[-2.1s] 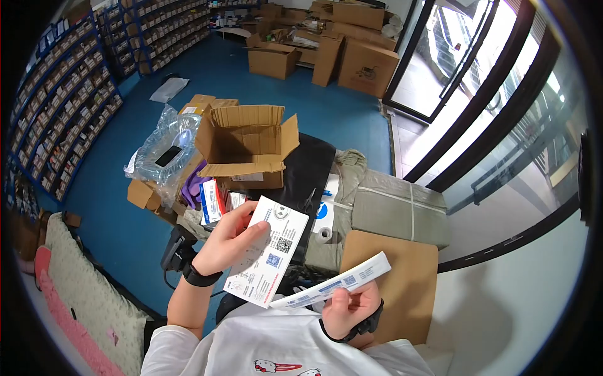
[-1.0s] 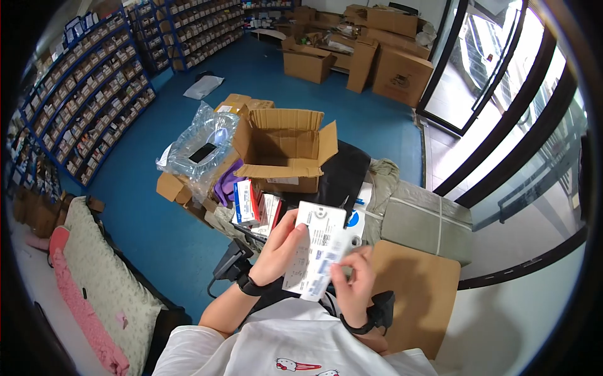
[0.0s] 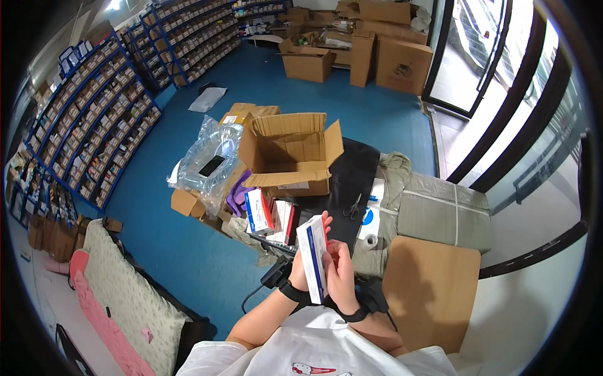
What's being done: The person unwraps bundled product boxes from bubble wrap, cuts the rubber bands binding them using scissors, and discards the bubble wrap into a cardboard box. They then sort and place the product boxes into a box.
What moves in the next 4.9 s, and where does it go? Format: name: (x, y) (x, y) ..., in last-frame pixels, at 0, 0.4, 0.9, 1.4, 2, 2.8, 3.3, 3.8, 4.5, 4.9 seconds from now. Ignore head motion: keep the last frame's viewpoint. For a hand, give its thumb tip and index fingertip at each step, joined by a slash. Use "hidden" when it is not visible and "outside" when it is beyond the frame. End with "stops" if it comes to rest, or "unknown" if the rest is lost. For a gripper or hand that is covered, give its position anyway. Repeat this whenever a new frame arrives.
white, red and blue medicine box: (310, 258) (320, 246) (328, 238) (329, 226) (329, 226) (329, 226) (330, 229) (333, 225) (318, 227) (315, 228)
white, red and blue medicine box: (318, 258) (321, 243) (329, 236) (329, 224) (329, 224) (329, 224) (330, 228) (330, 224) (313, 227) (313, 228)
roll of clear wrapping film: (370, 242) (370, 242) (370, 242) (353, 242) (336, 244) (344, 240) (344, 239) (346, 230) (337, 229) (341, 231)
left hand: (316, 237)/(321, 215) (325, 245)/(313, 233) (330, 234)/(319, 219) (329, 232)/(328, 222) (319, 230)/(319, 232) (303, 223)/(302, 219) (325, 230)/(321, 228) (324, 223)/(332, 224) (322, 233)/(322, 227) (310, 235)/(324, 229)
right hand: (325, 254)/(327, 249) (330, 245)/(332, 245) (366, 253)/(382, 243) (353, 240)/(354, 235) (329, 246)/(338, 237) (336, 237)/(343, 234) (337, 236)/(343, 233) (340, 226)/(340, 223) (330, 226)/(331, 222) (337, 223)/(331, 227)

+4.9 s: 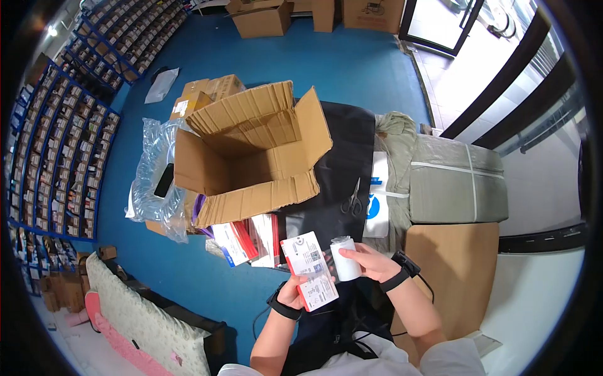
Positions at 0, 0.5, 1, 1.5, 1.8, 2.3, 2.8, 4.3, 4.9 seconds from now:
white, red and blue medicine box: (310, 271) (321, 272) (309, 267) (315, 267) (330, 268) (320, 263) (322, 250) (327, 251) (319, 255)
white, red and blue medicine box: (307, 273) (321, 272) (313, 266) (315, 267) (327, 268) (313, 264) (322, 251) (327, 251) (319, 255)
roll of clear wrapping film: (346, 258) (340, 266) (335, 265) (349, 259) (347, 257) (346, 260) (356, 246) (384, 222) (378, 226)
left hand: (305, 280)/(322, 257) (303, 264)/(318, 257) (318, 267)/(314, 257) (301, 261)/(322, 255) (317, 262)/(321, 257) (323, 260)/(322, 249) (319, 245)/(318, 239) (328, 252)/(312, 241) (318, 259)/(312, 253)
right hand: (339, 251)/(331, 251) (329, 258)/(324, 251) (324, 265)/(326, 254) (345, 250)/(336, 251) (336, 255)/(333, 248) (337, 259)/(337, 250) (349, 243)/(351, 236) (376, 228)/(391, 213) (327, 263)/(331, 239)

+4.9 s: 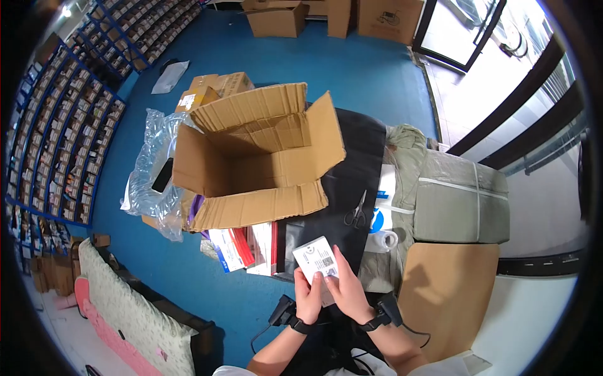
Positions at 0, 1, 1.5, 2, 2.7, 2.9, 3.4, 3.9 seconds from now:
white, red and blue medicine box: (318, 268) (249, 176) (239, 168) stops
white, red and blue medicine box: (318, 268) (249, 176) (239, 169) stops
bundle of three red and white medicine boxes: (232, 248) (232, 248) (239, 258) (264, 274) (283, 284) (295, 306) (232, 250) (241, 242)
thin rubber band: hidden hidden (239, 260) (262, 278) (269, 279) (298, 236) hidden hidden
left hand: (317, 273)/(312, 266) (231, 264)/(205, 255) (242, 275)/(230, 257) (270, 298)/(269, 276) (281, 305)/(272, 278) (283, 328)/(282, 299) (233, 269)/(214, 252) (239, 261)/(236, 244)
right hand: (328, 278)/(333, 253) (246, 203)/(237, 187) (263, 272)/(261, 263) (273, 280)/(274, 274) (273, 280)/(276, 274) (290, 245)/(295, 241) (273, 209)/(267, 202) (287, 275)/(282, 270)

